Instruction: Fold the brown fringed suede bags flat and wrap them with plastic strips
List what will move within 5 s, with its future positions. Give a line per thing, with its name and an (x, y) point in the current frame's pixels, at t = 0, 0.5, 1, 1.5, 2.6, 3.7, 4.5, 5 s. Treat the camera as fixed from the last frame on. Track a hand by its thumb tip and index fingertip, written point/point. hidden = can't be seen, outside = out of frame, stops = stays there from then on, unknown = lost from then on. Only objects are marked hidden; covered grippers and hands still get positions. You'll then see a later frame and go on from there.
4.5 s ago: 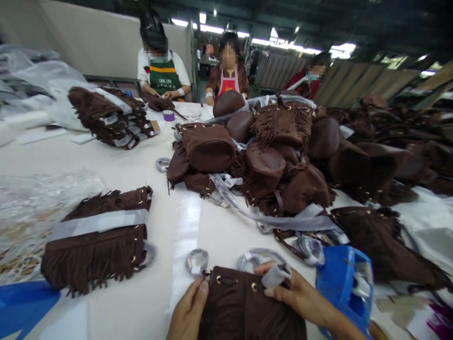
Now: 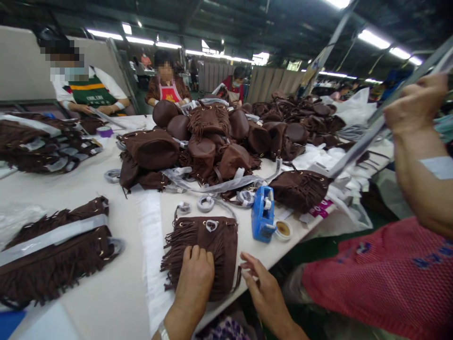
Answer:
brown fringed suede bag: (203, 255) (211, 257) (207, 255) (200, 263) (192, 236) (117, 265) (112, 250) (134, 250)
left hand: (207, 261)/(213, 263) (203, 268)/(207, 256) (197, 275)/(202, 255) (178, 237)/(172, 233) (162, 288)/(158, 270) (123, 245)/(139, 240) (82, 298)/(141, 265) (139, 281)/(147, 283)
right hand: (248, 272)/(243, 254) (218, 257)/(208, 247) (219, 303)/(209, 288) (224, 237)/(221, 222) (220, 257)/(200, 239) (165, 287)/(151, 285) (135, 220)/(142, 219) (139, 227)/(142, 226)

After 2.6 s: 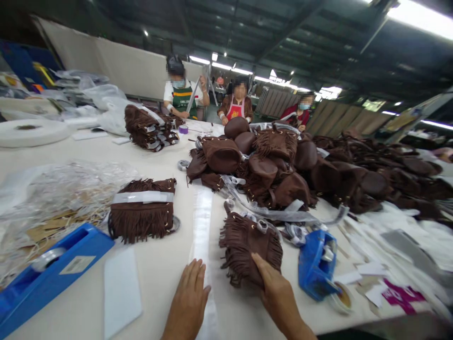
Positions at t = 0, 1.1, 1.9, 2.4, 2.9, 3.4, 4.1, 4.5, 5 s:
brown fringed suede bag: (251, 249) (203, 246) (201, 231) (199, 235) (188, 218) (188, 218) (202, 240) (205, 247) (204, 246)
brown fringed bag wrapped with a plastic strip: (143, 209) (143, 209) (143, 209) (143, 209) (143, 207) (127, 198) (130, 203) stops
left hand: (207, 282)/(207, 263) (195, 228)/(202, 228) (167, 257)/(198, 251) (190, 264)/(192, 269) (153, 234)/(152, 213) (146, 219)/(140, 206) (185, 259)/(182, 246) (176, 258)/(178, 251) (174, 251)/(189, 248)
right hand: (267, 284)/(252, 255) (219, 285)/(209, 276) (203, 209)/(206, 211) (196, 215)/(197, 215) (169, 199)/(166, 186) (148, 185)/(155, 182) (227, 254)/(223, 237) (232, 254)/(221, 249) (230, 255)/(220, 250)

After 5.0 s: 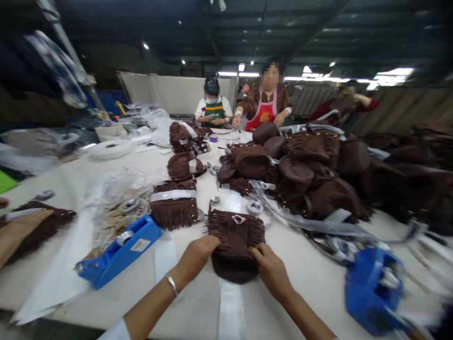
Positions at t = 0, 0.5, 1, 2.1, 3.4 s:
brown fringed suede bag: (236, 246) (237, 241) (236, 241) (235, 240) (228, 232)
left hand: (210, 246)/(222, 245) (237, 265)/(249, 253) (221, 266)/(234, 258) (232, 258)/(239, 242) (239, 258)/(236, 242)
right hand: (261, 260)/(250, 253) (258, 261)/(250, 254) (253, 266)/(244, 257) (266, 220)/(256, 213) (209, 210)/(218, 213)

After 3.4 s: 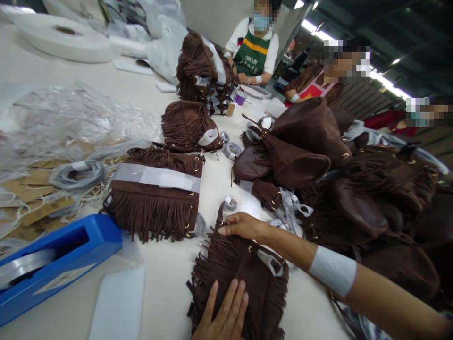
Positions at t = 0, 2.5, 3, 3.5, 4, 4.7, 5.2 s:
brown fringed suede bag: (241, 288) (237, 296) (212, 331) outside outside (282, 334) (269, 314)
right hand: (217, 232)/(227, 234) (240, 285)/(237, 264) (226, 315)/(220, 293) unknown

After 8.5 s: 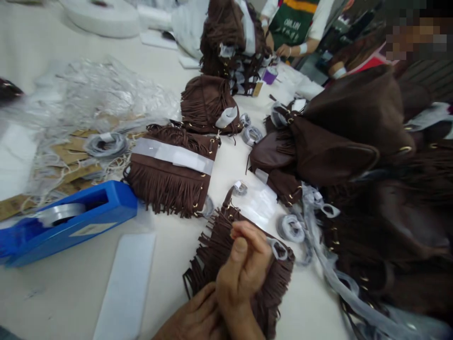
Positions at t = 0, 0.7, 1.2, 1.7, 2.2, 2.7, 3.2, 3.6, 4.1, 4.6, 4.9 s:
brown fringed suede bag: (241, 274) (238, 250) (241, 252) (244, 254) (243, 276) (240, 278) (242, 276) (239, 275) (238, 274) (240, 275) (242, 277)

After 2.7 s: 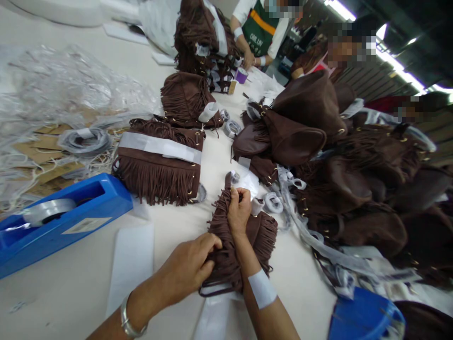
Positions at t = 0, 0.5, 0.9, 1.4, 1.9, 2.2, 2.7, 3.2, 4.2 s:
brown fringed suede bag: (239, 243) (240, 241) (239, 241) (237, 240) (239, 241) (241, 242) (236, 238) (239, 235) (241, 252)
left hand: (207, 262)/(223, 250) (200, 259)/(214, 260) (200, 260)/(212, 253) (206, 261)/(205, 270) (199, 258)/(205, 262) (202, 260)/(216, 252) (198, 260)/(214, 251) (238, 266)/(235, 245) (238, 258)/(235, 229)
right hand: (236, 189)/(235, 193) (236, 189)/(235, 193) (237, 189)/(236, 193) (237, 189)/(237, 193) (238, 189)/(236, 193) (238, 189)/(236, 192) (235, 188)/(234, 191) (230, 187)/(230, 190) (254, 228)/(250, 216)

